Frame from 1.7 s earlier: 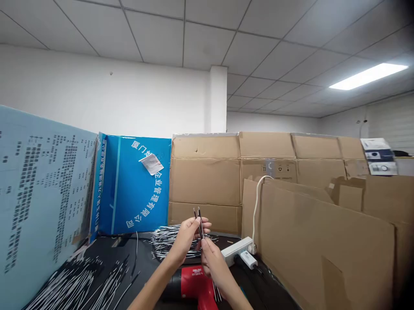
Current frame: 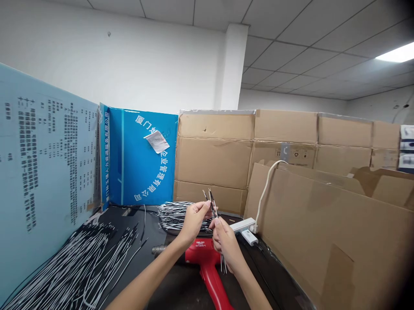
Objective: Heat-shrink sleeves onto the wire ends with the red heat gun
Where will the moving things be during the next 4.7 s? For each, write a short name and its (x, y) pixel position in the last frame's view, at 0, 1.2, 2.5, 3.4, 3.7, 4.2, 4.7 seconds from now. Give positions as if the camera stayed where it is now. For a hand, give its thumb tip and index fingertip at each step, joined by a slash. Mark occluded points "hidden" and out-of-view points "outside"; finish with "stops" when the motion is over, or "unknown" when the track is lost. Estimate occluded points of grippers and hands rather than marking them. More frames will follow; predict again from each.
small bunch of black and white wires: (216, 226) (214, 228) (218, 231) (216, 238) (228, 222) (218, 232) (214, 237)
single white wire with black sleeve: hidden hidden hidden (206, 224) (185, 275) (201, 262) (201, 254)
left hand: (210, 201)/(216, 204) (210, 202)/(209, 205) (209, 203)/(213, 202) (201, 206)/(208, 204) (197, 217)/(205, 224) (197, 217)/(207, 224) (199, 217)/(208, 221)

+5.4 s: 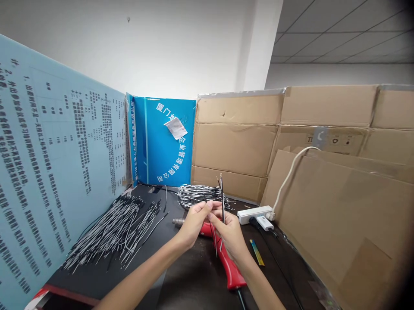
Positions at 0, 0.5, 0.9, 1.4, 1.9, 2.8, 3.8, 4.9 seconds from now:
small bunch of black and white wires: (223, 212) (224, 213) (225, 213) (231, 212) (229, 215) (219, 210) (228, 212) (225, 198)
single white wire with black sleeve: (213, 227) (213, 229) (214, 235) (162, 222) hidden hidden hidden hidden
left hand: (212, 200)/(220, 202) (209, 199)/(215, 201) (211, 201)/(217, 204) (171, 181)/(175, 183) (134, 190)/(128, 198) (217, 194)/(222, 199) (228, 191)/(233, 198) (233, 208)/(230, 212)
right hand: (209, 212)/(207, 217) (210, 214)/(209, 219) (209, 214)/(207, 219) (217, 212)/(215, 214) (221, 208)/(217, 213) (218, 209)/(217, 223) (230, 205)/(221, 209) (223, 210)/(212, 217)

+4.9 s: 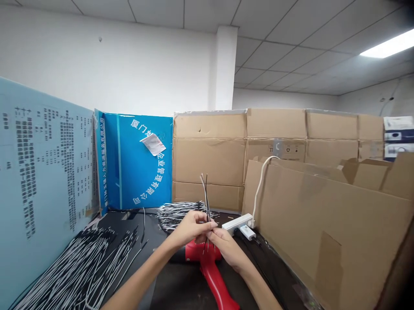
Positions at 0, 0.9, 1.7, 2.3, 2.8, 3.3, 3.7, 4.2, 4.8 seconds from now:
small bunch of black and white wires: (208, 215) (201, 224) (202, 225) (198, 226) (201, 225) (201, 224) (198, 226) (195, 228) (193, 228)
left hand: (217, 225)/(215, 230) (202, 205)/(205, 206) (197, 203)/(198, 202) (186, 196)/(186, 195) (196, 205)/(199, 201) (202, 211)/(202, 211) (196, 204)/(197, 202) (187, 197)/(187, 196) (184, 196)/(184, 194)
right hand: (207, 229)/(197, 239) (202, 241)/(194, 255) (204, 239)/(198, 252) (201, 241)/(196, 254) (202, 240)/(196, 254) (201, 241)/(196, 255) (201, 241)/(196, 256) (198, 245)/(194, 260) (197, 246)/(192, 260)

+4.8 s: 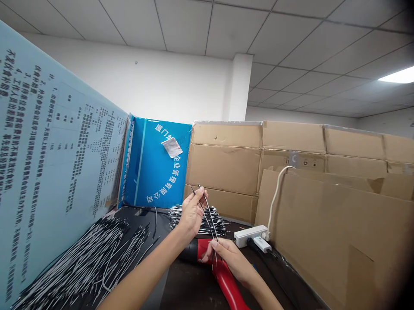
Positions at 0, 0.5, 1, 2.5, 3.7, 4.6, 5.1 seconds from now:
small bunch of black and white wires: (210, 221) (217, 220) (222, 242) (228, 254) (225, 250) (225, 246) (223, 254)
left hand: (203, 189)/(203, 189) (215, 198)/(220, 201) (234, 219)/(236, 231) (239, 226)/(241, 235) (237, 226)/(239, 238) (233, 226)/(238, 235) (141, 229)/(138, 227)
right hand: (214, 239)/(207, 254) (218, 235)/(214, 252) (241, 216)/(236, 212) (238, 220)/(234, 220) (236, 220)/(233, 221) (233, 223)/(231, 224) (236, 222)/(233, 221)

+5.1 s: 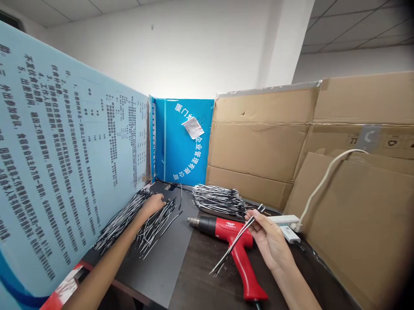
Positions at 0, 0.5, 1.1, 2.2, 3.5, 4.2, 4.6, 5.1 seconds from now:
small bunch of black and white wires: (237, 239) (236, 241) (205, 229) (226, 215) (222, 240) (228, 228) (232, 229) (233, 229)
single white wire with black sleeve: hidden hidden (208, 211) (186, 243) (212, 218) (221, 235) hidden hidden
right hand: (255, 212)/(253, 210) (251, 213)/(248, 211) (208, 204)/(208, 212) (233, 214)/(221, 209) (235, 203)/(232, 208) (233, 196)/(231, 201) (239, 198)/(238, 205) (240, 199)/(237, 205)

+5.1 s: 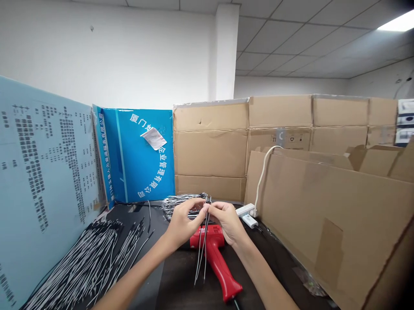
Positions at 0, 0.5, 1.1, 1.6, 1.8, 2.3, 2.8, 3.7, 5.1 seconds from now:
small bunch of black and white wires: (204, 238) (208, 232) (199, 228) (201, 234) (201, 237) (197, 232) (198, 234) (197, 223) (191, 221)
left hand: (208, 210)/(209, 202) (210, 218)/(209, 220) (203, 203)/(205, 206) (200, 202)/(202, 206) (197, 199)/(199, 196) (198, 202)/(198, 198) (196, 198)/(199, 193) (204, 203)/(209, 212) (198, 203)/(202, 213)
right hand: (206, 205)/(205, 212) (212, 199)/(212, 204) (208, 201)/(206, 204) (201, 209)/(200, 214) (200, 210)/(200, 216) (199, 210)/(199, 215) (197, 208)/(197, 212) (202, 198)/(202, 204) (202, 203)/(201, 200)

